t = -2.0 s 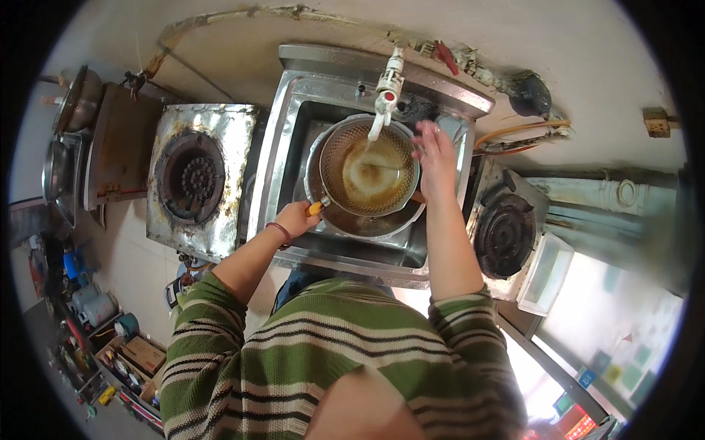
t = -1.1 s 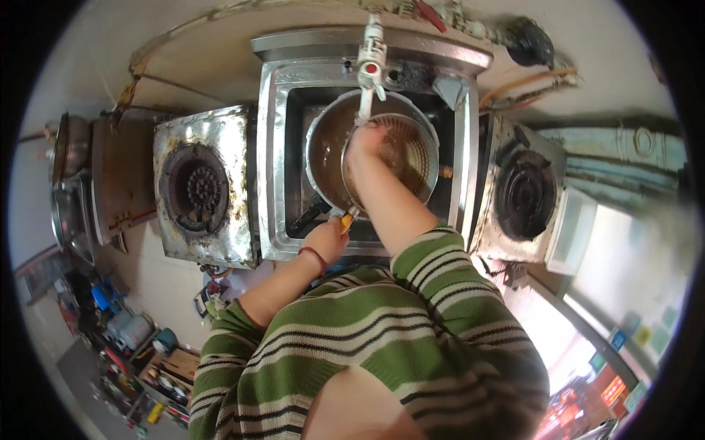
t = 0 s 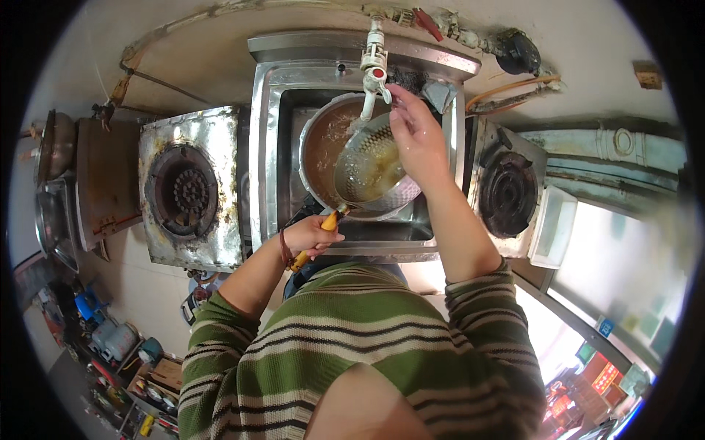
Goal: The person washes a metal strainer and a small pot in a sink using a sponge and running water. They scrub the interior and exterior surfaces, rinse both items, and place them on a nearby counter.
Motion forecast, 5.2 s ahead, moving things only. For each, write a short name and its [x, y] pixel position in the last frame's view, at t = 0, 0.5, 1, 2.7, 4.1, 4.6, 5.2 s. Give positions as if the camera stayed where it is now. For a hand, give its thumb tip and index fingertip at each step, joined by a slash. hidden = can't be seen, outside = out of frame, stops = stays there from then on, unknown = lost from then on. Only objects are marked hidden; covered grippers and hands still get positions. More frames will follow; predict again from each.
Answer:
perforated metal strainer with yellow handle: [377, 165] [425, 167] [484, 159] [524, 208] stops
small metal pot with yellow handle: [426, 170] [426, 170] [426, 170] [408, 155] [377, 136] stops
gray-blue dishcloth: [438, 96] [438, 96] [438, 96] [438, 96] [408, 177] [367, 205] [349, 187]
left hand: [341, 238]/[332, 237] [358, 248]/[358, 242] [459, 234]/[448, 229] [372, 244]/[372, 236] [356, 223]/[347, 215] [360, 222]/[347, 206] [373, 223]/[364, 206]
right hand: [391, 116]/[392, 91] [386, 142]/[390, 104] [454, 249]/[451, 237] [476, 220]/[483, 207] [406, 191]/[408, 168] [368, 222]/[365, 207] [353, 178]/[349, 187]

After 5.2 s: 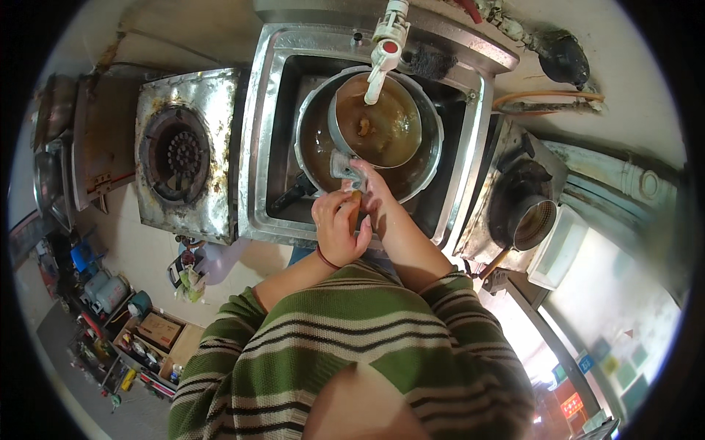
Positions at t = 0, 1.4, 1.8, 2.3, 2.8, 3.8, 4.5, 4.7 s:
small metal pot with yellow handle: [377, 120] [382, 123] [385, 123] [378, 121] [342, 133] [362, 141] [369, 132] [378, 132]
gray-blue dishcloth: [347, 169] [352, 174] [343, 216] [403, 165] [465, 75] stops
dark steel wool scrubber: [430, 62] [430, 62] [430, 62] [430, 62] [423, 60] [363, 143] [372, 136] [395, 115]
left hand: [364, 219]/[356, 199] [363, 217]/[353, 201] [345, 206]/[336, 189] [363, 197]/[364, 201] [316, 226]/[307, 223] [327, 232]/[318, 227] [332, 228]/[324, 222] [336, 231]/[330, 223]
right hand: [353, 161]/[347, 170] [355, 156]/[345, 162] [342, 199]/[326, 203] [423, 147]/[424, 146] [423, 71]/[428, 56] [363, 78]/[391, 50] [375, 144]/[390, 128] [388, 129]/[399, 117]

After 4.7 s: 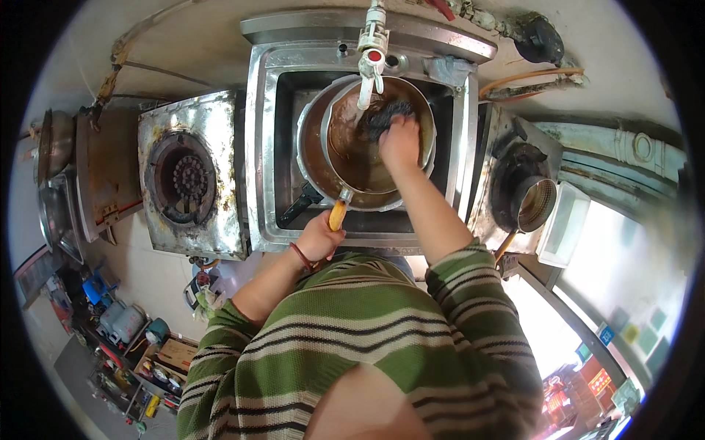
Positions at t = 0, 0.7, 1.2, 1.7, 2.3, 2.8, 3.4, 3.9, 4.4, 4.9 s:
small metal pot with yellow handle: [374, 135] [364, 130] [357, 130] [337, 127] [282, 119] [299, 125] [328, 123] [330, 125] [332, 121] [340, 152]
dark steel wool scrubber: [388, 118] [335, 139] [378, 104] [372, 134] [341, 161] [315, 159] [342, 157] [343, 156] [345, 152] [352, 98]
left hand: [346, 233]/[339, 226] [330, 225]/[327, 218] [322, 223]/[315, 215] [303, 221]/[297, 213] [268, 227]/[258, 217] [291, 230]/[283, 221] [325, 227]/[318, 219] [327, 232]/[320, 223] [332, 232]/[327, 217] [317, 259]/[312, 248]
right hand: [383, 131]/[392, 119] [342, 144]/[343, 136] [362, 114]/[373, 104] [364, 152]/[363, 142] [339, 169]/[337, 154] [317, 155]/[318, 158] [337, 149]/[333, 152] [339, 154]/[338, 159] [334, 154]/[332, 159] [343, 107]/[344, 94]

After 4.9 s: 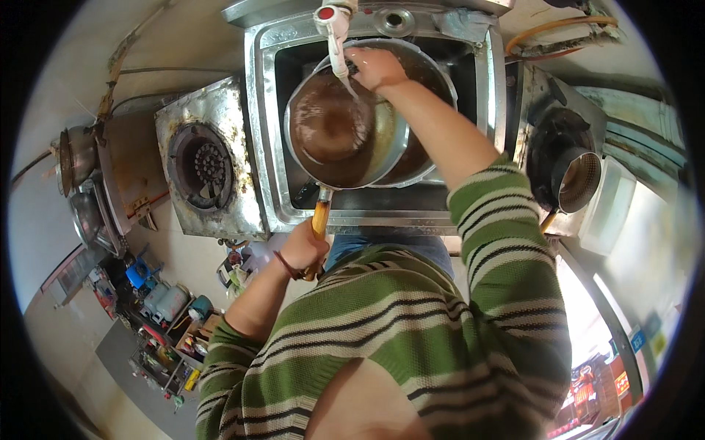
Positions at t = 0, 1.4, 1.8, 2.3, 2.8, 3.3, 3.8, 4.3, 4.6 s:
small metal pot with yellow handle: [347, 125] [384, 132] [379, 122] [354, 120] [347, 105] [352, 100] [361, 107] [354, 100] [352, 98]
dark steel wool scrubber: [352, 66] [368, 79] [378, 81] [391, 85] [308, 142] [314, 131] [359, 71] [360, 80] [332, 118]
left hand: [328, 242]/[323, 230] [323, 231]/[320, 222] [322, 221]/[321, 210] [330, 229]/[327, 214] [330, 216]/[327, 200] [329, 211]/[329, 192] [338, 220]/[337, 199] [330, 219]/[331, 200] [325, 215]/[324, 199]
right hand: [346, 76]/[346, 63] [365, 86]/[357, 69] [337, 103]/[335, 98] [381, 92]/[398, 68] [323, 147]/[325, 150] [325, 142]/[331, 148] [351, 75]/[362, 59] [362, 88]/[367, 74] [339, 114]/[334, 108]

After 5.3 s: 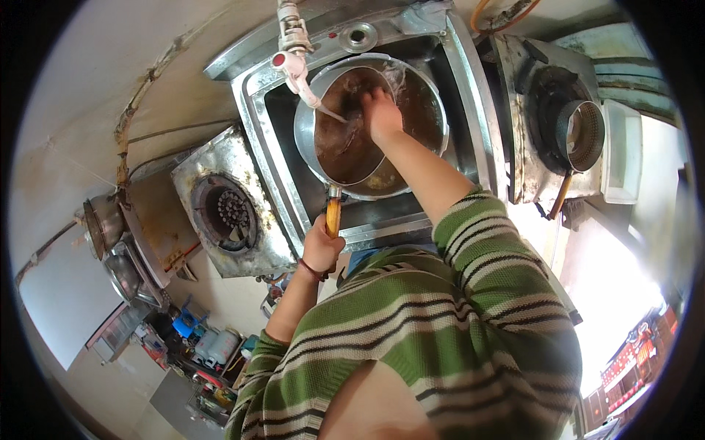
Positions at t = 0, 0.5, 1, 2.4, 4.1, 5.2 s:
small metal pot with yellow handle: [344, 124] [350, 118] [319, 120] [354, 117] [375, 138] [343, 117]
dark steel wool scrubber: [356, 100] [364, 62] [327, 139] [361, 120] [330, 134] [375, 107]
left hand: [340, 237]/[334, 227] [317, 216]/[309, 204] [333, 220]/[324, 212] [342, 207]/[335, 202] [306, 200]/[307, 195] [325, 206]/[322, 202]
right hand: [363, 109]/[364, 102] [377, 65]/[374, 57] [334, 157]/[317, 142] [361, 98]/[357, 90] [345, 137]/[334, 130] [381, 123]/[370, 106]

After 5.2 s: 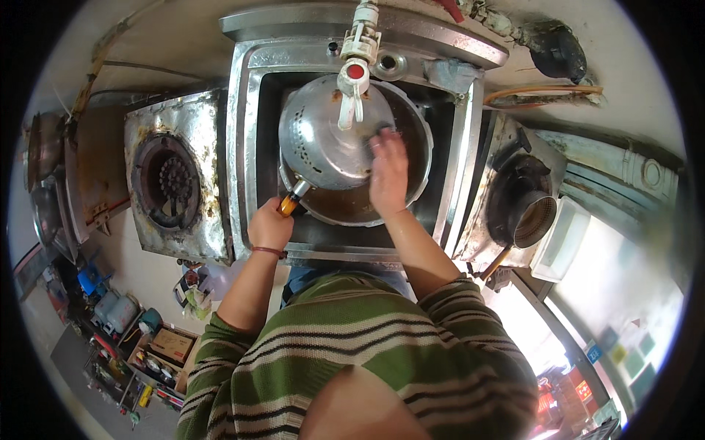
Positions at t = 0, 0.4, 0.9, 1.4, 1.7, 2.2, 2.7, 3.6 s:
small metal pot with yellow handle: [336, 132] [357, 163] [373, 159] [449, 136] [451, 141] [453, 137] [430, 117] [440, 127]
dark steel wool scrubber: [378, 140] [370, 113] hidden hidden hidden hidden hidden hidden
left hand: [285, 214]/[282, 208] [278, 213]/[277, 211] [279, 189]/[281, 188] [349, 124]/[350, 115] [346, 135]/[344, 125] [364, 132]/[362, 120] [361, 124]/[357, 110] [368, 124]/[363, 114]
right hand: [377, 157]/[374, 137] [361, 119]/[351, 107] [427, 121]/[412, 119] [515, 179]/[490, 148] [523, 174]/[498, 145] [527, 168]/[499, 134] [498, 137]/[472, 113] [511, 148]/[484, 121]

